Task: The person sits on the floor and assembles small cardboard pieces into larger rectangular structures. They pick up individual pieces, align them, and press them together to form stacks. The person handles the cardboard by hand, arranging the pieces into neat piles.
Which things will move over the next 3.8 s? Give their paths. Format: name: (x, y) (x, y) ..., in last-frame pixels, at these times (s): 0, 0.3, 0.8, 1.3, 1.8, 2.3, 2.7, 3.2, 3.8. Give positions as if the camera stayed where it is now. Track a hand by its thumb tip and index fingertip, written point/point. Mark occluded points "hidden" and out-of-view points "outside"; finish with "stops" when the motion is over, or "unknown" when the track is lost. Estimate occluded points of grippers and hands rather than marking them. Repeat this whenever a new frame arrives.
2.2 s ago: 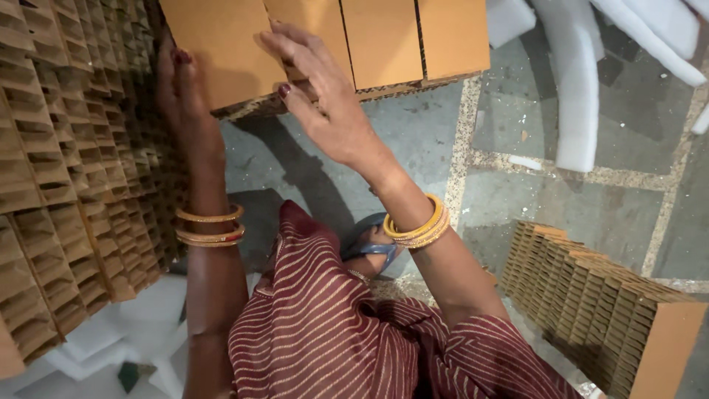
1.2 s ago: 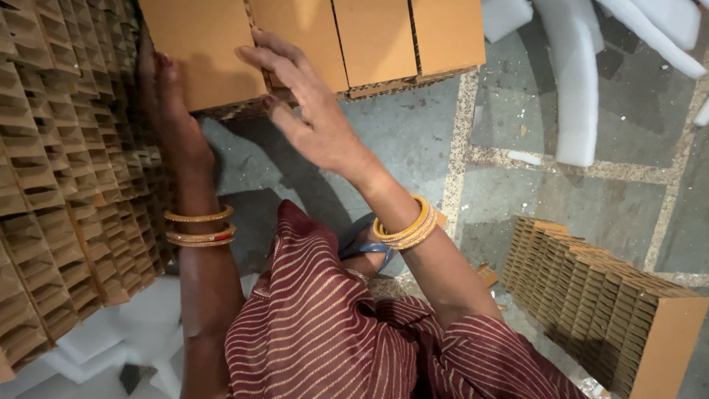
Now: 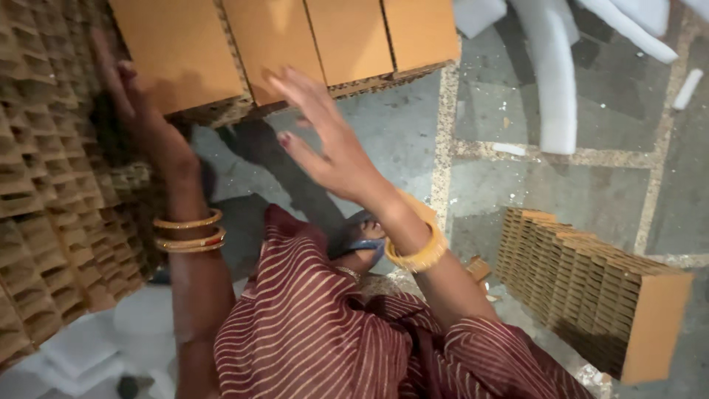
honeycomb cardboard pad: (177, 53) (177, 53) (208, 52) (161, 30) (166, 40) (176, 46) (178, 49) (173, 47) (168, 47)
left hand: (131, 85)/(103, 48) (138, 128)/(111, 94) (238, 63)/(196, 24) (249, 97)/(207, 40) (205, 95)/(111, 52) (192, 91)/(123, 45) (175, 80)/(123, 31) (162, 75)/(115, 31) (153, 85)/(109, 28)
right hand: (287, 140)/(277, 84) (445, 207)/(479, 154) (607, 280)/(674, 257) (595, 260)/(646, 234) (346, 173)/(359, 110) (243, 159)/(246, 80) (237, 158)/(236, 78) (244, 145)/(230, 73) (262, 136)/(229, 69)

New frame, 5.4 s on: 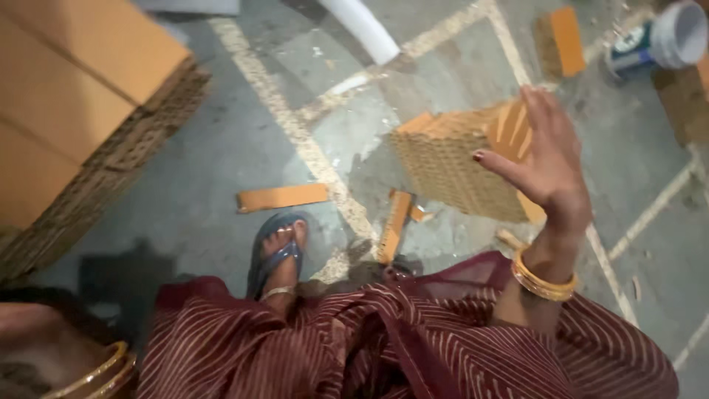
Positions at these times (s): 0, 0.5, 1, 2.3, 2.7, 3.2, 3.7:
honeycomb cardboard pad: (517, 150) (507, 135) (319, 185) (273, 198) (262, 200) (207, 157) (99, 103)
honeycomb cardboard pad: hidden hidden (501, 159) outside outside outside outside
right hand: (476, 161)/(526, 87) (471, 167)/(528, 83) (391, 197)/(411, 120) (25, 153)/outside (1, 157)/outside (242, 176)/(231, 113) (172, 118)/(151, 52)

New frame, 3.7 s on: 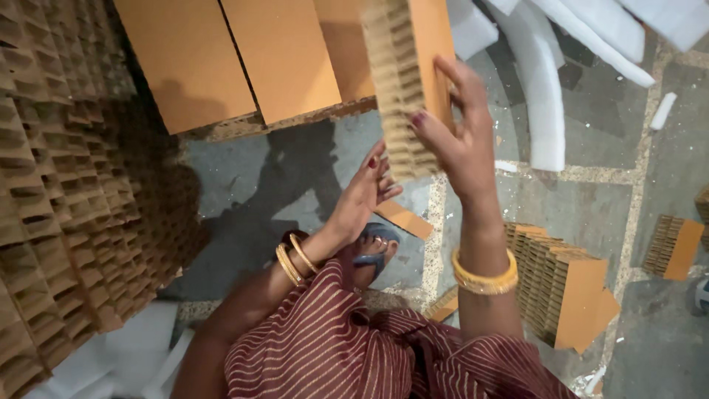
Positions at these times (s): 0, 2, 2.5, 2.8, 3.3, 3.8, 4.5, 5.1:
honeycomb cardboard pad: (408, 83) (358, 37) stops
honeycomb cardboard pad: (582, 303) (582, 303) (582, 303) (582, 303) (570, 272) (543, 243) (461, 197) (465, 162)
honeycomb cardboard pad: hidden hidden hidden hidden hidden (547, 276) (531, 186) (425, 41)
right hand: (417, 118)/(438, 64) outside outside unknown

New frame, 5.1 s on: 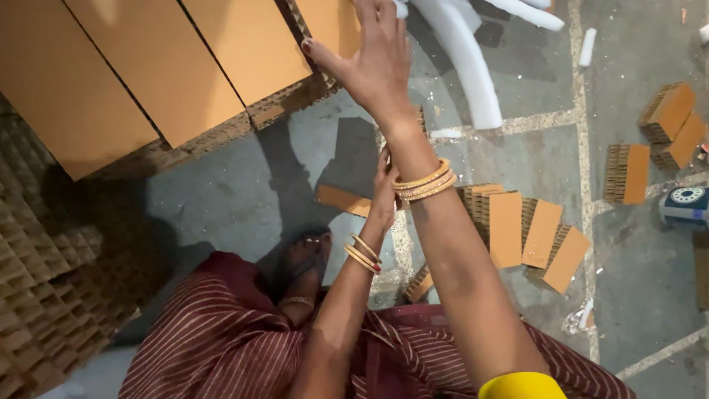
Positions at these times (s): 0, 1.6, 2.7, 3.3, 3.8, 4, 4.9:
honeycomb cardboard pad: (408, 139) (405, 172) (344, 31) (312, 19) (343, 20) stops
honeycomb cardboard pad: (327, 31) (318, 30) (297, 29) hidden hidden hidden hidden
honeycomb cardboard pad: hidden hidden hidden hidden hidden (511, 224) (456, 173)
left hand: (402, 151)/(393, 135) (407, 156)/(396, 138) (260, 114)/(258, 76) (243, 121)/(246, 91) (255, 113)/(266, 80) (307, 107)/(331, 80) (449, 189)/(443, 160)
right hand: (307, 45)/outside (337, 13)/outside (339, 38)/outside (307, 15)/outside (366, 43)/outside (442, 146)/(482, 112) (474, 208)/(472, 183)

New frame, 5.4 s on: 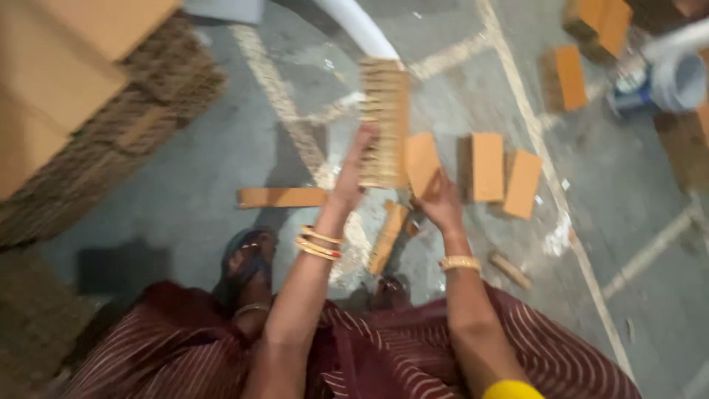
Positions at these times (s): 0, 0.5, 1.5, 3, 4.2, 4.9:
honeycomb cardboard pad: (383, 124) outside outside outside outside outside
honeycomb cardboard pad: (421, 164) (380, 66) (220, 67) (39, 4) (19, 37) (28, 37)
left hand: (366, 134)/(379, 123) outside outside outside (65, 183)/(4, 122) (38, 196)/outside
right hand: (410, 198)/(435, 163) (393, 120)/(399, 83) (256, 137)/(272, 57) (88, 98)/outside (73, 99)/(71, 4) (147, 94)/(79, 26)

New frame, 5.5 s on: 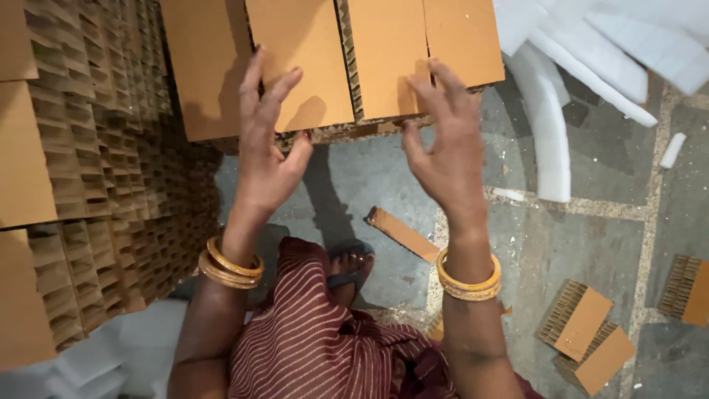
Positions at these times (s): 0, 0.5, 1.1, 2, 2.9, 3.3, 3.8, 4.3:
honeycomb cardboard pad: (463, 40) (463, 40) (463, 40) (459, 70) (466, 71) (466, 73) (468, 78) (467, 79)
honeycomb cardboard pad: (301, 61) (299, 78) (308, 83) stops
honeycomb cardboard pad: (388, 58) (387, 75) (388, 76) stops
left hand: (301, 134)/(296, 78) (314, 127)/(258, 59) (313, 132)/(276, 72) (320, 132)/(281, 62) (323, 131)/(286, 61) (321, 133)/(283, 63) (319, 134)/(281, 64) (328, 133)/(299, 54)
right hand: (413, 126)/(417, 81) (404, 137)/(418, 74) (407, 116)/(386, 94) (477, 62)/(482, 41) (449, 97)/(486, 45) (467, 90)/(476, 58) (466, 96)/(479, 64) (465, 98)/(478, 62)

